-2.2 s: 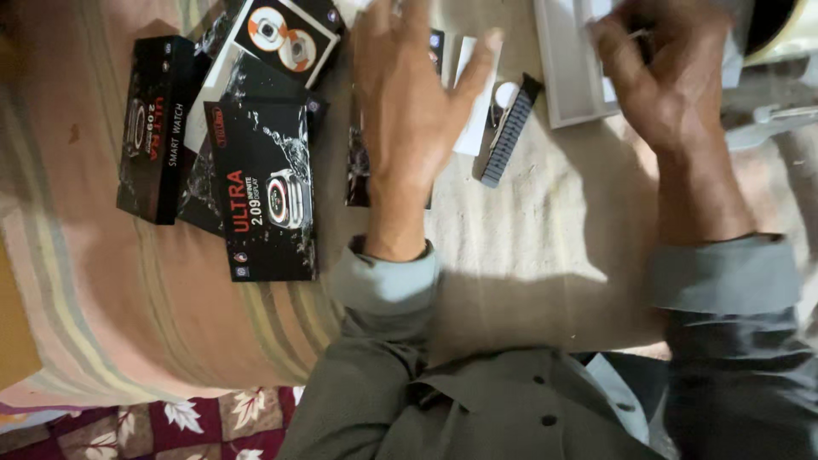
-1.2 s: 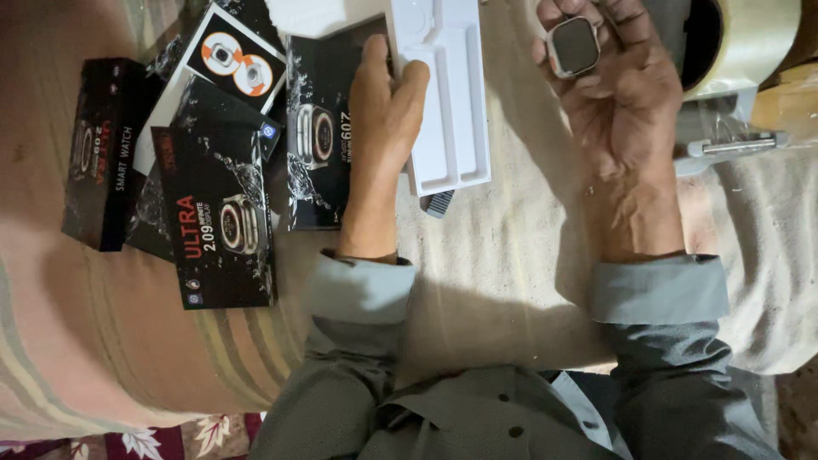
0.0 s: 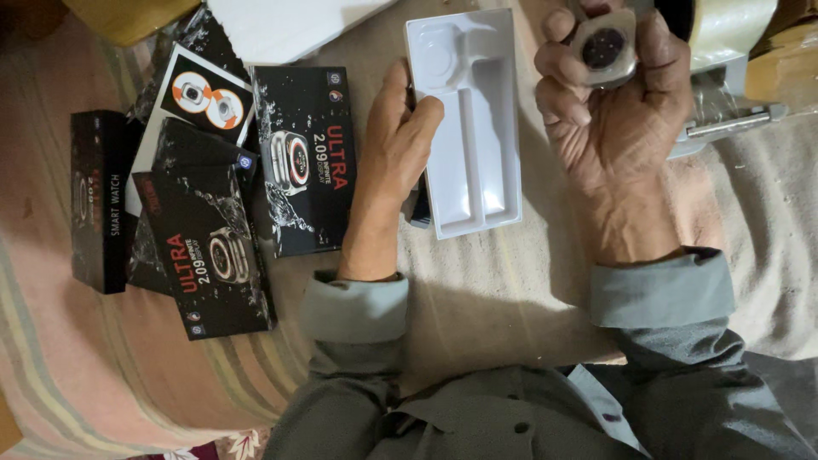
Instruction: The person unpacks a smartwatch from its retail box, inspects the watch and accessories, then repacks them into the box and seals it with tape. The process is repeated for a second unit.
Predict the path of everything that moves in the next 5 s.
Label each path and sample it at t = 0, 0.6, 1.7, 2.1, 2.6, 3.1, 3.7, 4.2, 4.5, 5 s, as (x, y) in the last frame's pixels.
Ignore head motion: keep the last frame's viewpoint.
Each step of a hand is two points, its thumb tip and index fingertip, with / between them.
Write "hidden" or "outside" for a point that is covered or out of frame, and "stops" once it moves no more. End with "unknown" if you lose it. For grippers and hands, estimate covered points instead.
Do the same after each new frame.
smartwatch body: (603, 49) (627, 68) (582, 45) (559, 51) (564, 41) (578, 84) (564, 53) (493, 81) (511, 73) (547, 41)
left hand: (432, 96)/(436, 79) (438, 97)/(444, 79) (438, 96)/(446, 79) (438, 95)/(445, 73) (439, 96)/(448, 73) (438, 95)/(445, 76) (441, 94)/(448, 73) (442, 95)/(448, 67) (450, 92)/(450, 67) (456, 90)/(458, 72)
right hand: (659, 23)/(597, 27) (665, 15)/(618, 6) (599, 43)/outside (545, 62)/outside (537, 78)/outside (547, 78)/outside (541, 89)/outside (532, 77)/(507, 59) (527, 79)/(516, 47) (581, 38)/(557, 31)

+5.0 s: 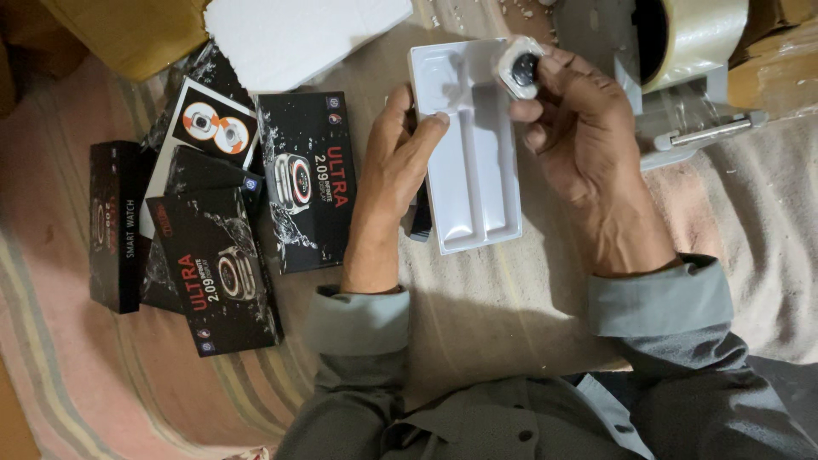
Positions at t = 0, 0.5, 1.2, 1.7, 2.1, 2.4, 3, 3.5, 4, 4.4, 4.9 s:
white plastic packaging tray: (467, 144) (467, 144) (461, 154) (461, 155) (463, 163) (475, 198) (471, 190) (485, 172) (489, 176) (457, 158) (334, 149)
smartwatch body: (521, 68) (530, 60) (485, 123) (488, 122) (499, 108) (514, 93) (479, 122) (471, 105) (477, 106) (444, 85) (272, 98)
left hand: (443, 115)/(446, 99) (445, 115)/(445, 96) (438, 124)/(440, 106) (434, 127)/(438, 107) (436, 131)/(443, 113) (457, 153)/(466, 143) (452, 148)/(467, 122) (454, 139)/(463, 110) (465, 145)/(473, 115) (428, 124)/(427, 79) (279, 129)/(255, 95)
right hand: (552, 63)/(530, 59) (556, 65)/(530, 41) (587, 46)/(476, 89) (533, 107)/(476, 88) (520, 118)/(488, 75) (518, 108)/(510, 81) (528, 124)/(499, 90) (508, 102)/(510, 90) (499, 110)/(523, 70) (527, 90)/(532, 59) (457, 163)/(480, 163)

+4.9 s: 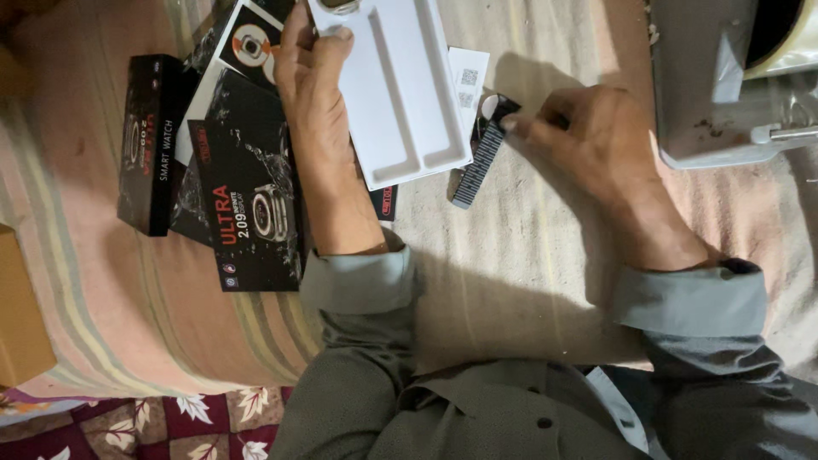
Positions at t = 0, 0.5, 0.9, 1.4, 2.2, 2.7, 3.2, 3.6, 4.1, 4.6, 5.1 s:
white plastic packaging tray: (394, 77) (399, 75) (433, 82) (516, 88) (389, 77) (421, 86) (431, 92) (432, 90) (437, 90) (445, 93) (450, 94)
smartwatch body: (337, 3) (396, 4) (443, 5) (502, 6) hidden hidden hidden hidden hidden hidden hidden
long dark ribbed watch strap: (484, 153) (502, 117) (489, 151) (525, 106) (407, 66) (426, 87) (429, 95) (419, 93) (416, 91) (419, 101) (431, 102)
short dark watch strap with buckle: hidden (505, 174) (505, 174) (505, 174) (505, 174) (533, 144) (567, 108) (573, 57) (553, 86) (554, 98) (548, 88)
white paper leaflet: (468, 89) (468, 89) (468, 89) (468, 89) (468, 89) (468, 89) (526, 134) (530, 155) stops
left hand: (340, 42)/outside (327, 27)/(338, 25) (383, 28)/(384, 5) (490, 42)/(480, 4) (307, 21)/(319, 37) (348, 37)/(351, 52) (369, 36)/(368, 41) (369, 35)/(373, 38) (377, 31)/(380, 32) (391, 33)/(393, 40) (401, 32)/(401, 17)
right hand: (522, 117)/(543, 122) (519, 130)/(545, 128) (578, 109)/(570, 106) (620, 70)/(621, 86) (520, 109)/(511, 91) (490, 143)/(504, 119) (552, 125)/(549, 102) (623, 54)/(618, 34) (576, 79)/(602, 79) (554, 96)/(577, 76) (567, 74)/(569, 67)

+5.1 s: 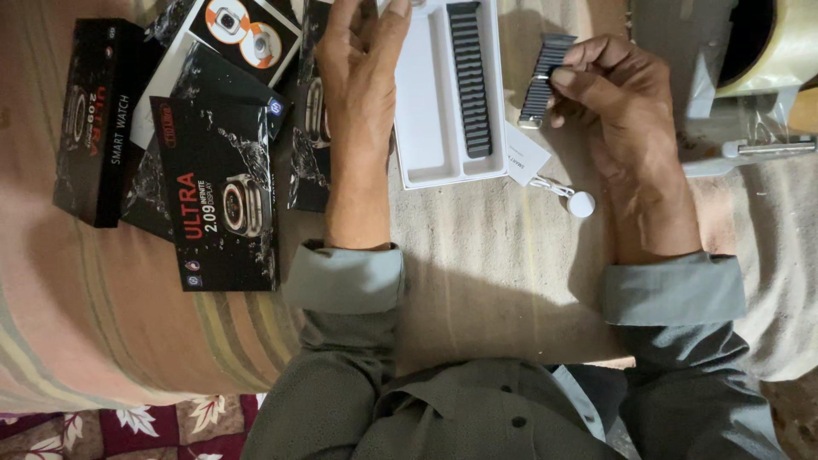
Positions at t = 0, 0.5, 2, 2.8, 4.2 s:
white plastic packaging tray: (447, 79) (450, 79) (495, 87) (441, 70) (440, 68)
long dark ribbed watch strap: (470, 80) (473, 79) (515, 143) (471, 112) (471, 108)
short dark watch strap with buckle: (544, 80) (556, 71) (519, 79) (463, 58) (463, 54)
white charging puck with cable: (570, 198) (570, 198) (570, 198) (570, 198) (558, 63)
left hand: (401, 6)/outside (407, 7)/outside (464, 23)/outside (390, 4)/(388, 6) outside
right hand: (563, 69)/(566, 62) (575, 60)/(578, 52) (544, 83)/(565, 88) (536, 173)/(565, 152) (586, 83)/(592, 75)

